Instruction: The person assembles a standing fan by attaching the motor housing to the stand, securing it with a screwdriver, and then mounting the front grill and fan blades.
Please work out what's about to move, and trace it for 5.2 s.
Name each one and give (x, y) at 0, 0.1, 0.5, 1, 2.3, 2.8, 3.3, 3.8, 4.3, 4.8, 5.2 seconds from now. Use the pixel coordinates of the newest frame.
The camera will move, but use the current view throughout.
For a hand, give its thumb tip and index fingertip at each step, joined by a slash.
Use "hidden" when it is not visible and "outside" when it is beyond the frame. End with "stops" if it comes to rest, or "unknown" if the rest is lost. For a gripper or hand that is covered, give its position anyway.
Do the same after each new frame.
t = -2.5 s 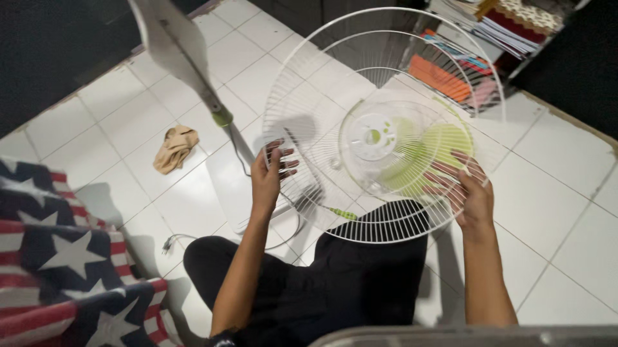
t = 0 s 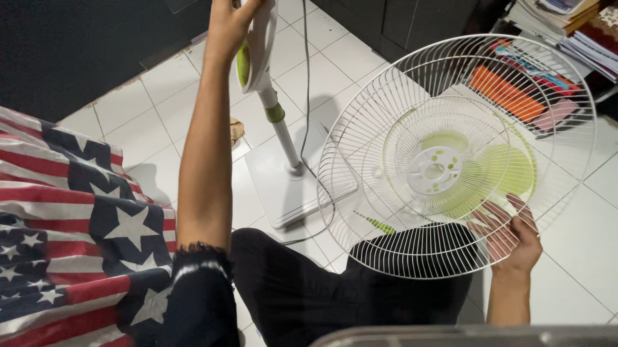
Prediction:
white wire rear fan grill: (439, 166) (436, 165) (396, 114) (300, 69) outside outside outside outside outside outside outside
white and green fan stand with motor: (273, 111) (272, 111) (278, 101) (265, 93) stops
left hand: outside outside outside (6, 128)/(84, 65) outside outside outside outside outside outside outside
right hand: (519, 220)/(509, 195) (518, 217)/(507, 193) (511, 156)/(500, 129) (468, 70)/(469, 34) outside outside outside outside outside outside outside

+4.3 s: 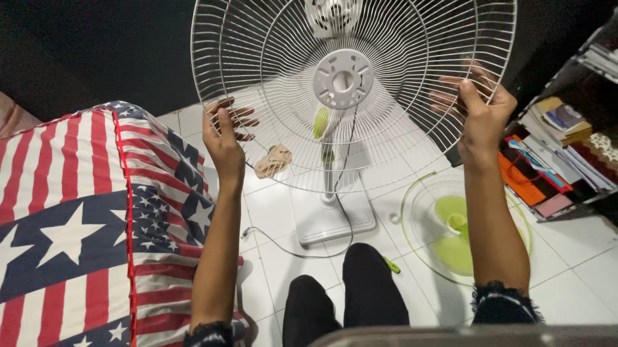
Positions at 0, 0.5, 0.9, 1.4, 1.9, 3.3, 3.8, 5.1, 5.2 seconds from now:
white wire rear fan grill: (344, 79) (328, 33) (323, 30) (324, 25) (324, 22) (322, 23) (321, 27) (300, 78) (300, 78)
left hand: (220, 108)/(232, 100) (213, 61)/(222, 56) (218, 48)/(226, 45) (217, 46)/(225, 41) (220, 43)/(227, 38) (230, 53)/(212, 36) (242, 69)/(222, 55) (358, 195)/(357, 190) (356, 191)/(355, 186)
right hand: (464, 80)/(466, 65) (448, 23)/(447, 7) (431, 17)/(431, 1) (429, 15)/(429, 1) (427, 9)/outside (425, 26)/(434, 9) (424, 38)/(433, 22) (385, 228)/(386, 221) (385, 226)/(386, 220)

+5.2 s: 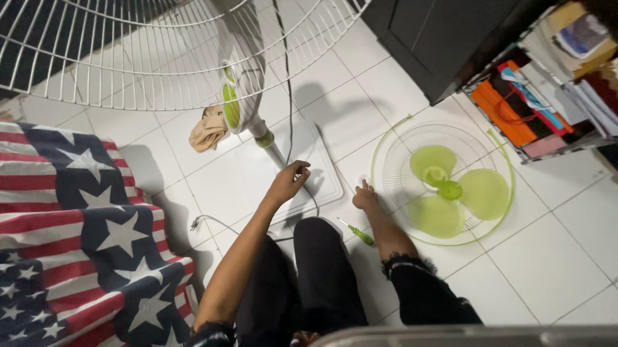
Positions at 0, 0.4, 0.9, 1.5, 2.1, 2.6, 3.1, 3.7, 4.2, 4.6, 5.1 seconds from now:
white wire rear fan grill: (164, 39) (164, 39) (164, 39) (164, 39) (164, 39) outside outside outside outside outside outside
white plastic lock nut: (365, 183) (353, 185) (300, 178) (291, 213) (281, 231) (293, 177) (208, 39) outside outside outside outside
left hand: (307, 173)/(307, 166) (292, 171)/(292, 163) (303, 197)/(291, 163) (300, 234)/(258, 191) (297, 261)/(262, 218) (171, 23)/outside outside outside outside outside outside
right hand: (354, 194)/(355, 184) (343, 187)/(346, 180) (334, 168)/(318, 182) (309, 214)/(305, 198) (294, 245)/(287, 204) (298, 177)/(309, 129) (245, 60)/outside (167, 36)/outside (124, 14)/outside outside outside

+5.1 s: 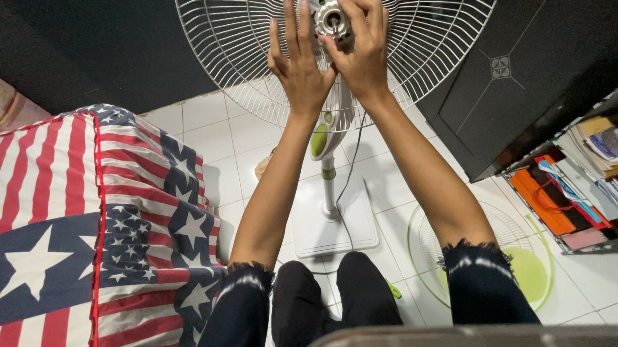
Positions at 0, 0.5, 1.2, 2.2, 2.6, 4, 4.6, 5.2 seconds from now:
left hand: (336, 44)/(306, 10) (343, 55)/(316, 19) (336, 61)/(317, 24) (328, 65)/(324, 23) (326, 69)/(324, 24) (323, 71)/(320, 24) (322, 70)/(319, 25) (320, 70)/(302, 25)
right hand: (323, 38)/(341, 1) (320, 42)/(341, 2) (320, 43)/(346, 4) (332, 45)/(353, 0) (329, 43)/(356, 29) (337, 46)/(356, 28) (332, 50)/(351, 7) (330, 38)/outside

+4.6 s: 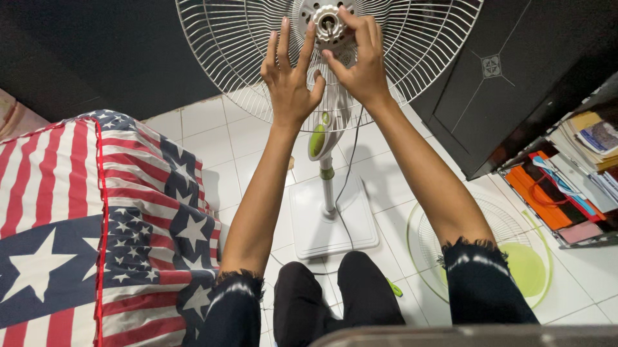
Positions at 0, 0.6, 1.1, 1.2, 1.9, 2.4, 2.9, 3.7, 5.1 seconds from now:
left hand: (316, 74)/(311, 31) (313, 74)/(295, 31) (279, 50)/(255, 22) (287, 54)/(271, 26) (308, 60)/(297, 27) (309, 63)/(299, 31) (308, 66)/(301, 33) (307, 67)/(300, 35) (229, 53)/(224, 47)
right hand: (324, 55)/(341, 13) (322, 43)/(337, 2) (309, 47)/(348, 35) (312, 48)/(345, 21) (324, 47)/(346, 8) (317, 45)/(351, 18) (315, 44)/(350, 23) (330, 45)/(337, 1) (320, 45)/(336, 10)

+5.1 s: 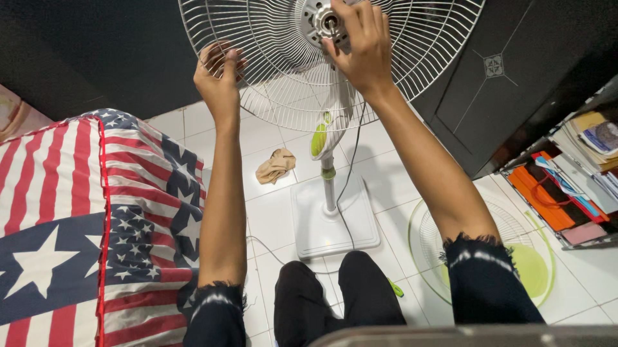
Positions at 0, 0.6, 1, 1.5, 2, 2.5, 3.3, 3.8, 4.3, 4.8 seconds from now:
right hand: (323, 43)/(339, 7) (330, 41)/(340, 1) (319, 44)/(351, 5) (321, 44)/(349, 7) (325, 45)/(354, 33) (321, 38)/(348, 12) (317, 36)/(346, 13) (333, 44)/(341, 0) (313, 35)/(343, 10) (315, 39)/(344, 13)

